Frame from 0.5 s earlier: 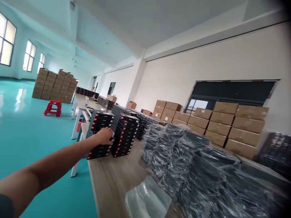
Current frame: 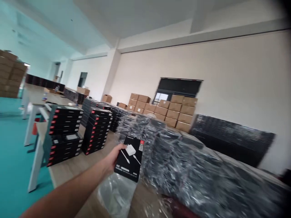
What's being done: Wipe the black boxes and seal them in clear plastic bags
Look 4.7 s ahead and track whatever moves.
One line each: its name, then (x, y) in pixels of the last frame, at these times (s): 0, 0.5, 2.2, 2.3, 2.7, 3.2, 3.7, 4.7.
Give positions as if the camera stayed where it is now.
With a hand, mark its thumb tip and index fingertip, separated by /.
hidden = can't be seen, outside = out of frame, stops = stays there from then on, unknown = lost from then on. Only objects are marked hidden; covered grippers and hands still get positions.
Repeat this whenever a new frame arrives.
black charger box: (130, 158) (155, 197) (163, 209) (160, 205) (149, 184) (156, 200) outside outside
clear plastic bag: (152, 205) (152, 205) (152, 205) (152, 205) (152, 205) outside outside (177, 206)
reddish-brown cloth: (180, 209) outside (179, 197) (177, 195) (169, 189) (182, 216) stops
left hand: (128, 145)/(130, 148) (148, 178)/(160, 188) (165, 194)/(175, 210) (162, 190)/(171, 205) (144, 173)/(153, 177) (152, 184)/(159, 194) (159, 213)/(167, 211) outside

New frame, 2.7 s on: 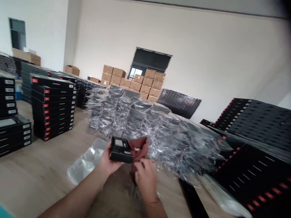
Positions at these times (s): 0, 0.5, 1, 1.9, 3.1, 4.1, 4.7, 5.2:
black charger box: (121, 150) (127, 159) (130, 180) (134, 192) (127, 180) (131, 187) (129, 183) (130, 187)
clear plastic bag: (132, 194) (154, 196) (173, 180) (142, 161) hidden (148, 169) (134, 161) (143, 161)
reddish-brown cloth: (139, 151) (147, 170) stops
left hand: (116, 141)/(125, 142) (124, 148)/(130, 153) (130, 167)/(136, 163) (141, 171)/(141, 173) (132, 149)/(134, 164) (138, 166)/(134, 173) (137, 167)/(132, 168) (132, 171)/(133, 154)
right hand: (140, 166)/(135, 165) (151, 194)/(158, 195) (183, 168)/(182, 169) (158, 165)/(159, 165) unknown

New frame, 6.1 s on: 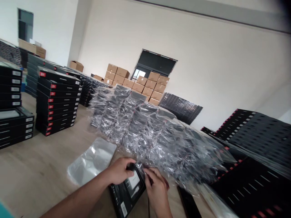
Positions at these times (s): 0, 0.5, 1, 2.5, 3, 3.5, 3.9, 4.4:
black charger box: (128, 190) (127, 190) (125, 195) (138, 175) (137, 174) (137, 172) (151, 177) (147, 156)
clear plastic bag: (143, 167) (143, 166) (144, 166) (147, 155) (141, 160) (138, 170) (147, 184) (144, 165)
left hand: (133, 174)/(137, 163) (132, 173)/(137, 165) (132, 181)/(137, 180) (136, 161)/(136, 153) (132, 175)/(134, 164) (125, 182)/(128, 174) (126, 194)/(131, 181) (139, 176)/(141, 165)
right hand: (147, 174)/(143, 169) (146, 172)/(148, 173) (151, 172)/(151, 174) (152, 170)/(155, 168) (144, 177)/(143, 167) (138, 183)/(139, 168) (163, 168)/(161, 169) (148, 170)/(144, 167)

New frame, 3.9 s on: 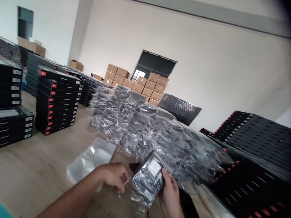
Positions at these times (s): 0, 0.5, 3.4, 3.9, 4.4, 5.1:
black charger box: (150, 177) (146, 157) hidden hidden hidden hidden
clear plastic bag: (145, 184) (143, 166) hidden hidden hidden hidden
reddish-brown cloth: (135, 167) (135, 167) (145, 172) (153, 191) (143, 183) (141, 202)
black charger box: (14, 114) (14, 114) (135, 187) (140, 191) (140, 177) (137, 178)
left hand: (125, 194)/(130, 181) (138, 176)/(140, 165) (137, 159)/(147, 179) (144, 171)/(149, 186) (137, 157)/(140, 156) (133, 158)/(139, 167)
right hand: (161, 168)/(160, 169) (147, 170)/(143, 167) (148, 168)/(147, 158) (154, 160)/(158, 153) (137, 171)/(148, 159) (175, 169)/(173, 170)

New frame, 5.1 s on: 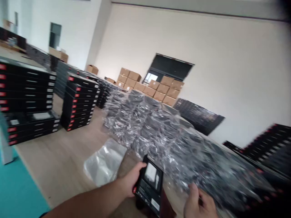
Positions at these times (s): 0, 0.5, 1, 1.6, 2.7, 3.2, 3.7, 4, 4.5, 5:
black charger box: (150, 187) (154, 182) (150, 182) (138, 201) (138, 199) (139, 199) (141, 196) (137, 201) (139, 202) (140, 197)
clear plastic bag: (105, 162) (106, 162) (148, 152) (151, 180) (150, 176) (153, 176) (189, 190) (156, 181) (154, 177) (157, 169)
left hand: (146, 165)/(152, 175) (151, 186)/(152, 170) (151, 187)/(155, 180) (148, 180)/(147, 181) (147, 176)/(147, 180) (147, 175)/(148, 180) (143, 176)/(144, 160) (141, 183)/(145, 174) (148, 194)/(147, 178) (148, 183)/(150, 173)
right hand: (193, 184)/(190, 185) (103, 164)/(104, 165) (152, 150)/(153, 149) (159, 178)/(156, 175) (157, 180)/(158, 170) (159, 178)/(159, 175) (196, 191)/(197, 189) (156, 178)/(152, 180) (161, 177)/(161, 184) (160, 177)/(160, 180)

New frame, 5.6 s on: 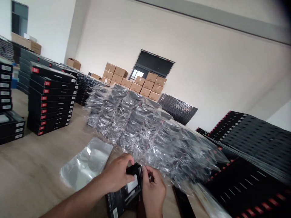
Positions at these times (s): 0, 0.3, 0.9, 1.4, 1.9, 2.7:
black charger box: (125, 191) (117, 206) (118, 202) (119, 193) (120, 190) (125, 180)
clear plastic bag: (141, 161) (143, 166) (141, 168) (135, 166) (136, 165) (139, 161)
left hand: (131, 177)/(134, 166) (130, 200)/(138, 181) (128, 193)/(134, 171) (127, 179)/(130, 164) (128, 169)/(137, 166) (127, 157)/(131, 150)
right hand: (145, 167)/(144, 168) (149, 166)/(151, 172) (148, 168)/(147, 168) (139, 170)/(138, 169) (142, 172)/(138, 167) (144, 170)/(144, 170)

